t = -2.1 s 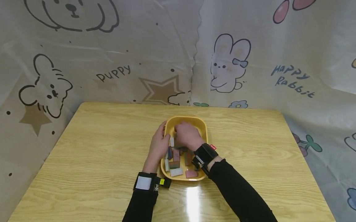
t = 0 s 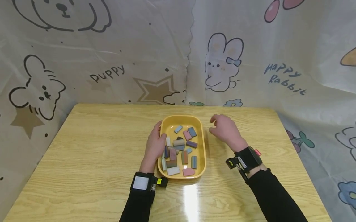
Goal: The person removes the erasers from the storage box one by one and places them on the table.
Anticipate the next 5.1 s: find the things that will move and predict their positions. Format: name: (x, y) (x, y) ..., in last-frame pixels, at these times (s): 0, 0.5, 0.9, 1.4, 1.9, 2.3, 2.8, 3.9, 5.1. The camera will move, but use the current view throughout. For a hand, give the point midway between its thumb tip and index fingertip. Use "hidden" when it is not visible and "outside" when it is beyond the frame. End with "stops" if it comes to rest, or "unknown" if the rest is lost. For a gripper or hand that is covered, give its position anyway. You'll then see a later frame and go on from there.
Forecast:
beige and gray eraser: (179, 142) (178, 139) (177, 137) (217, 125) (229, 134) (232, 136) stops
pink and brown eraser: (172, 154) (172, 154) (172, 154) (172, 154) (172, 154) (172, 154) (172, 154) (222, 142) (224, 144)
right hand: (206, 126) (172, 137) (173, 135) (211, 124) (223, 131) (194, 122) unknown

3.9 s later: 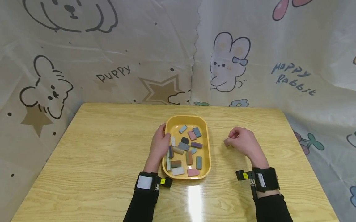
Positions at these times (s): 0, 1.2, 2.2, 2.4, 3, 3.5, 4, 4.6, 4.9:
dark purple and blue eraser: (171, 152) (171, 152) (180, 137) (197, 130) (233, 159) stops
white eraser: (173, 141) (173, 141) (173, 141) (173, 141) (173, 141) (173, 141) (173, 141) (177, 131) (179, 127)
right hand: (221, 139) (169, 139) (176, 139) (191, 133) (225, 152) (221, 141) (174, 135) (168, 137) (175, 128)

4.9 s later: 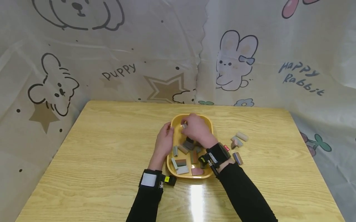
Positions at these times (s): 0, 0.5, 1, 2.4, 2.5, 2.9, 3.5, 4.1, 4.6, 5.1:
white eraser: (184, 126) (233, 119) (247, 130) stops
light blue eraser: (188, 128) (188, 128) (188, 128) hidden hidden (188, 124) (223, 126) (226, 129) (228, 131) (228, 131)
right hand: (180, 127) (224, 119) (239, 128) (180, 129) (180, 130) (185, 126) (219, 126) (218, 127) (188, 130) (171, 146)

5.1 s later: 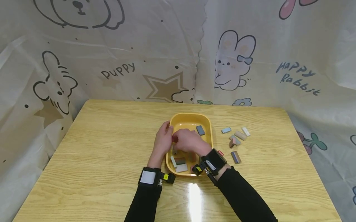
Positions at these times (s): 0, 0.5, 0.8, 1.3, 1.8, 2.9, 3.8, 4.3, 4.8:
small pale gray-green eraser: (175, 150) (178, 145) (180, 141) (238, 132) (245, 144) stops
orange-brown eraser: (193, 155) (193, 155) (193, 155) (193, 155) (193, 155) hidden (215, 129) (234, 125) (234, 126)
right hand: (170, 145) (172, 145) (177, 140) (229, 130) (237, 136) (186, 152) (209, 131) (227, 125) (217, 121)

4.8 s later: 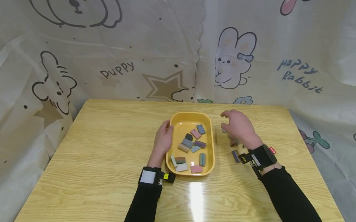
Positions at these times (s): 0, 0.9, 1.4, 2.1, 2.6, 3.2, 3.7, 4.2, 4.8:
pale mint eraser: (174, 162) (174, 162) (177, 163) (240, 151) (248, 155) stops
teal eraser: (202, 160) (202, 160) (202, 160) (202, 160) (202, 160) (202, 160) (200, 162) (208, 155) (235, 171)
right hand: (217, 120) (172, 163) (174, 161) (233, 149) (240, 154) (206, 153) (197, 158) (203, 154) (228, 170)

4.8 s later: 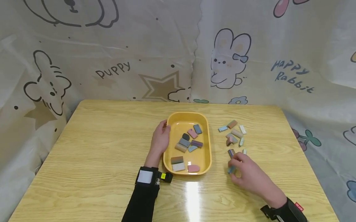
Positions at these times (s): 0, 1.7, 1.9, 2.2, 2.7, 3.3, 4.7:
brown and dark green eraser: (177, 160) hidden hidden (186, 145) (247, 135) (250, 145) (251, 145)
left hand: (166, 122) (166, 122) (166, 122) (166, 122) (166, 122) (166, 122) (186, 138)

